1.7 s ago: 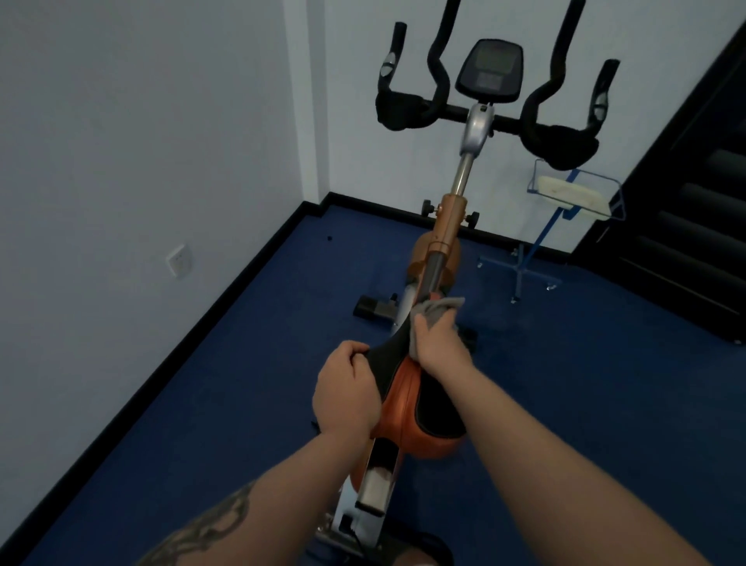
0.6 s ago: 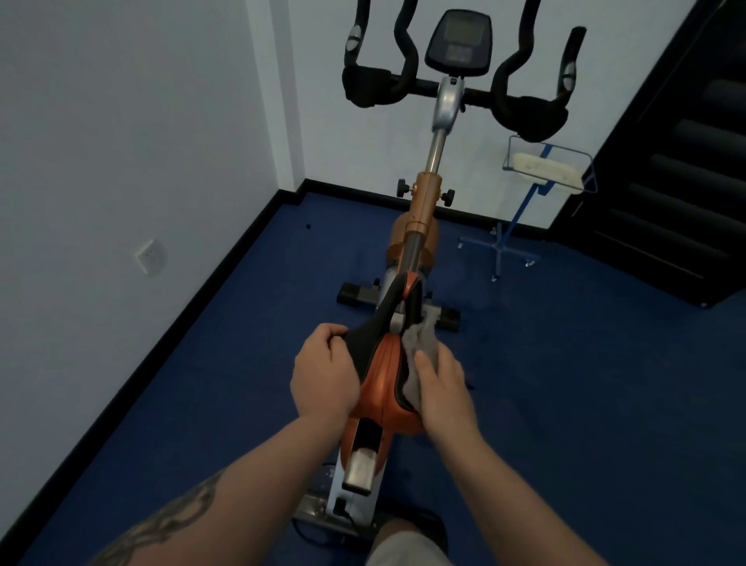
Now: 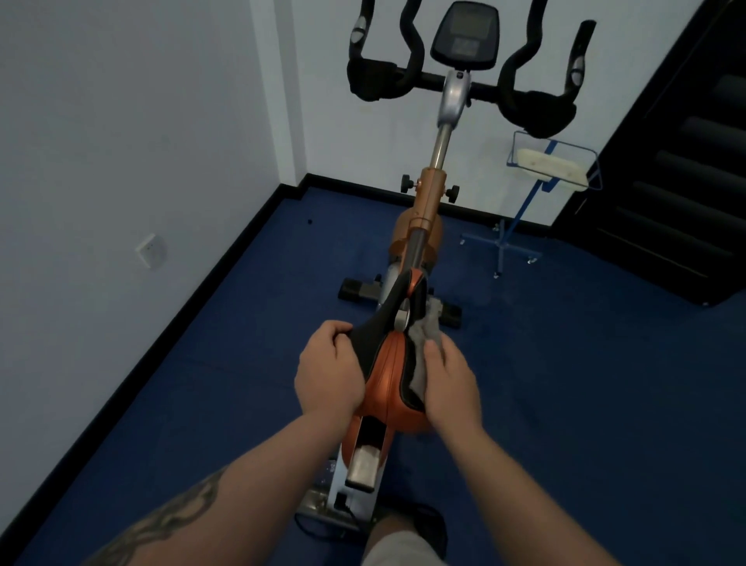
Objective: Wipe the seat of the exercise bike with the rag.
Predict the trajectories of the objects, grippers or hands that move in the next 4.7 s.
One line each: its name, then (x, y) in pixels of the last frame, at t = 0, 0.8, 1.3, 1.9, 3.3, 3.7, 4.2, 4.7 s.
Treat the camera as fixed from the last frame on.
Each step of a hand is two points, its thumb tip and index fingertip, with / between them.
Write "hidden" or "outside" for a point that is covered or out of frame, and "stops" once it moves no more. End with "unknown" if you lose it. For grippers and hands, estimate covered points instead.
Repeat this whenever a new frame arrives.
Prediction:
gray rag: (423, 335) (414, 330) (413, 309) (407, 275) (310, 364) (305, 376) (319, 407) (338, 372)
left hand: (336, 332)/(353, 325) (343, 333)/(354, 325) (343, 333)/(354, 325) (335, 340)/(352, 331) (354, 369)/(306, 379) (408, 374)/(340, 410) (420, 373)/(343, 409) (439, 368)/(345, 384)
right hand: (432, 335)/(418, 331) (417, 333)/(424, 330) (411, 307)/(427, 308) (405, 275)/(422, 261) (317, 354)/(300, 363) (310, 371)/(300, 383) (308, 395)/(310, 407) (354, 368)/(316, 374)

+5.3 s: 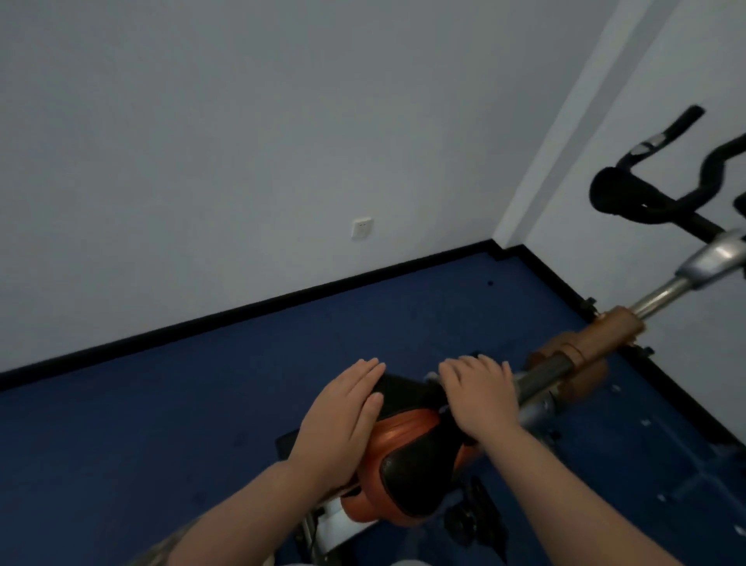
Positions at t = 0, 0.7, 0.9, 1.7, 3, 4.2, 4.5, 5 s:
gray rag: (436, 379) (409, 403) (425, 413) (484, 466) outside outside outside outside
left hand: (380, 393)/(385, 360) (363, 381)/(387, 363) (362, 379)/(388, 363) (470, 456)/(504, 437) outside outside outside outside
right hand: (444, 363)/(443, 361) (379, 415)/(394, 374) (413, 450)/(429, 412) (502, 402)/(479, 393) outside outside outside outside

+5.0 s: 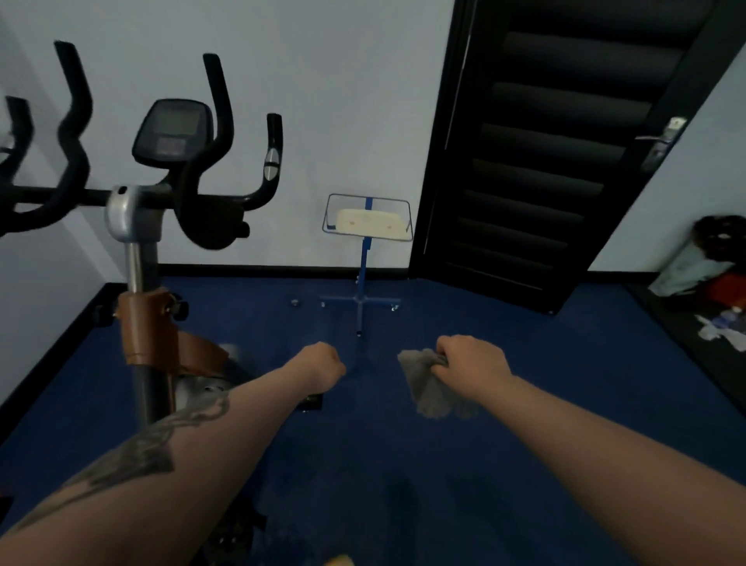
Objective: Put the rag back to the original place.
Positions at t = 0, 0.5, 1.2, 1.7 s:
gray rag: (432, 384) (451, 293) (426, 219) (396, 196)
left hand: (338, 367)/(334, 375) (378, 290)/(382, 292) (380, 220)/(377, 229) (359, 197)/(359, 204)
right hand: (434, 357)/(441, 358) (445, 276)/(458, 274) (424, 208)/(423, 210) (396, 188)/(396, 191)

